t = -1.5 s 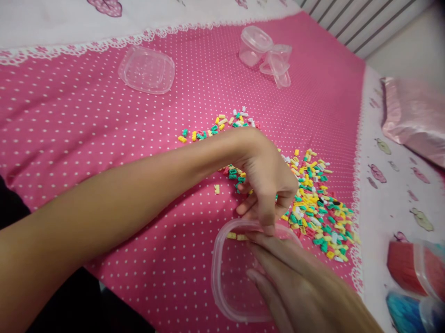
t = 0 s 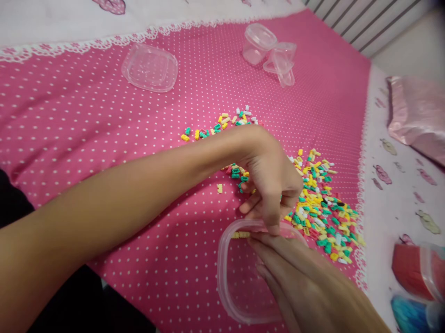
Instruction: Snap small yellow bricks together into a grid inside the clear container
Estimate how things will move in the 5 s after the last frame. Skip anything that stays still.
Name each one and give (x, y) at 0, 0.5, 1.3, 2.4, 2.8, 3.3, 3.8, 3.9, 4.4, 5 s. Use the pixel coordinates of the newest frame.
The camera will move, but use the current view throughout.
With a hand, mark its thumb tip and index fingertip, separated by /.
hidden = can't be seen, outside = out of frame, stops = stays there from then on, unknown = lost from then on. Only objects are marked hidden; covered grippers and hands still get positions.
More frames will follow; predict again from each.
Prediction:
left hand: (267, 243)/(260, 221) (261, 244)/(262, 221) (267, 244)/(259, 220) (260, 244)/(261, 222) (258, 245)/(264, 225) (260, 241)/(261, 223) (251, 234)/(263, 225) (253, 236)/(260, 221) (254, 239)/(260, 219) (257, 245)/(259, 218)
right hand: (267, 258)/(241, 238) (283, 267)/(247, 235) (261, 259)/(237, 240) (270, 268)/(240, 239) (272, 269)/(242, 241) (256, 267)/(236, 241) (265, 269)/(236, 239) (258, 267)/(233, 241) (266, 273)/(238, 245) (276, 269)/(245, 245)

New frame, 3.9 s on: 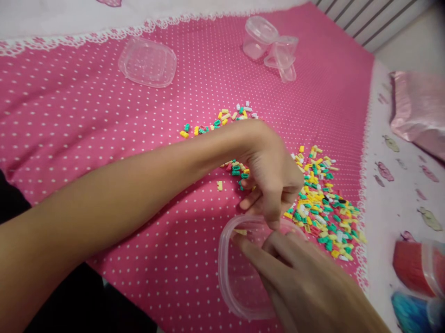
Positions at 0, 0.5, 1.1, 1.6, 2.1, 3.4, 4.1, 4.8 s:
clear plastic container: (264, 267) (263, 268) (264, 268) (264, 268) (265, 269) (293, 266) (304, 270) (281, 261)
left hand: (254, 234)/(260, 219) (255, 236)/(261, 216) (257, 243)/(259, 215) (254, 244)/(260, 215) (253, 242)/(261, 218) (307, 252)/(279, 217) (314, 254)/(283, 222) (283, 237)/(267, 218)
right hand: (259, 265)/(233, 238) (267, 271)/(238, 243) (276, 267)/(245, 243) (276, 262)/(245, 234) (275, 264)/(243, 234) (320, 191)/(309, 179) (317, 185)/(313, 184) (288, 244)/(265, 232)

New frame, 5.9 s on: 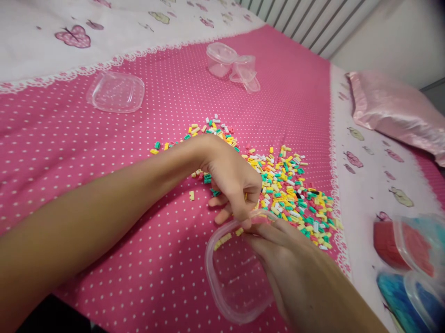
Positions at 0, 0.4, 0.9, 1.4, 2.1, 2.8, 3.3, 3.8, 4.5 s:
clear plastic container: (246, 265) (247, 266) (246, 266) (246, 266) (257, 265) (259, 266) (253, 264) (250, 253) (254, 274)
small yellow brick: hidden hidden hidden hidden hidden hidden hidden (248, 253) (243, 235)
left hand: (248, 248)/(231, 222) (253, 245)/(232, 222) (250, 249)/(229, 219) (243, 245)/(230, 218) (257, 246)/(247, 221) (258, 247)/(249, 219) (249, 248)/(243, 218) (234, 247)/(235, 217) (251, 252)/(241, 221)
right hand: (267, 244)/(235, 235) (258, 243)/(230, 235) (266, 245)/(230, 236) (262, 247)/(229, 237) (297, 194)/(288, 182) (306, 188)/(307, 191) (292, 248)/(276, 254) (268, 245)/(249, 246) (258, 235)/(243, 237)

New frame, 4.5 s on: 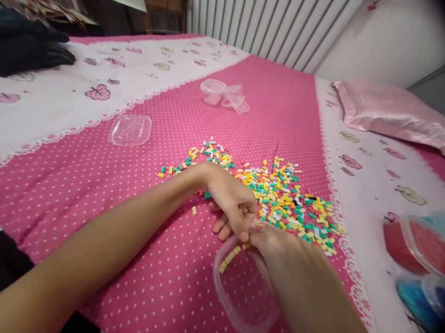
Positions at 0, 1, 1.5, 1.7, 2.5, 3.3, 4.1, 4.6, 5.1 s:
small yellow brick: hidden hidden hidden hidden hidden hidden hidden (296, 198) (266, 249)
left hand: (248, 258)/(241, 231) (253, 257)/(245, 232) (255, 257)/(243, 233) (254, 257)/(244, 232) (253, 254)/(243, 228) (262, 260)/(244, 230) (259, 259)/(244, 231) (257, 262)/(246, 235) (255, 263)/(248, 233)
right hand: (261, 245)/(247, 248) (254, 253)/(234, 249) (256, 251)/(235, 254) (255, 252)/(235, 250) (311, 203)/(302, 198) (295, 196)/(287, 190) (284, 199)/(279, 197) (294, 201)/(305, 207) (285, 252)/(269, 267)

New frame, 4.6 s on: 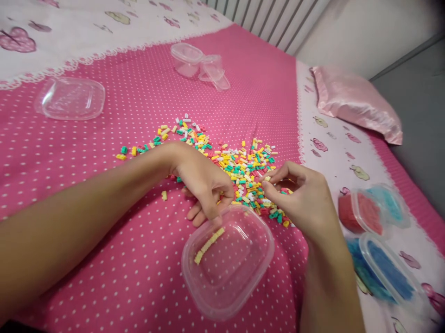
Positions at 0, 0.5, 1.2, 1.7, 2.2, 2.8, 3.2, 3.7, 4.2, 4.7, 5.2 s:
small yellow brick: (267, 179) (235, 231) (233, 231) (232, 231) (228, 224) (227, 223) (228, 224) (228, 224) stops
right hand: (264, 182)/(274, 187) (252, 231)/(236, 248) (235, 222)/(223, 231) (247, 228)/(231, 232) (243, 234)/(223, 235) (244, 236)/(223, 236) (244, 237)/(220, 234) (246, 237)/(222, 235) (240, 234)/(222, 234) (236, 240)/(210, 234) (231, 238)/(207, 230)

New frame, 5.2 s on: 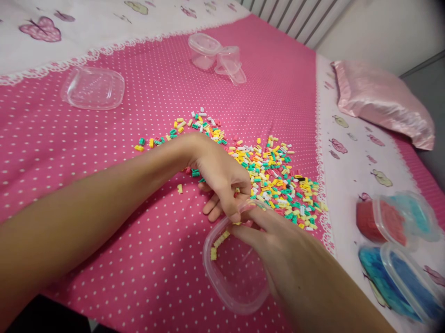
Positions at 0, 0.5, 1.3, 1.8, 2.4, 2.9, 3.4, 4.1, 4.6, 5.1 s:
clear plastic container: (242, 257) (242, 257) (242, 258) (242, 258) (250, 239) (248, 241) (246, 243) stops
small yellow brick: (218, 242) (217, 243) (218, 245) (219, 243) (224, 224) (224, 228) stops
left hand: (242, 238)/(232, 221) (235, 239)/(231, 214) (237, 240)/(231, 217) (244, 240)/(234, 215) (259, 213)/(257, 206) (253, 216)/(256, 209) (254, 214)/(256, 212) stops
right hand: (246, 235)/(221, 225) (248, 236)/(221, 237) (244, 243)/(221, 243) (255, 240)/(223, 231) (247, 232)/(231, 226) (247, 237)/(232, 241) (251, 244)/(228, 234) (250, 237)/(234, 236) (248, 235)/(233, 229) (247, 235)/(233, 237)

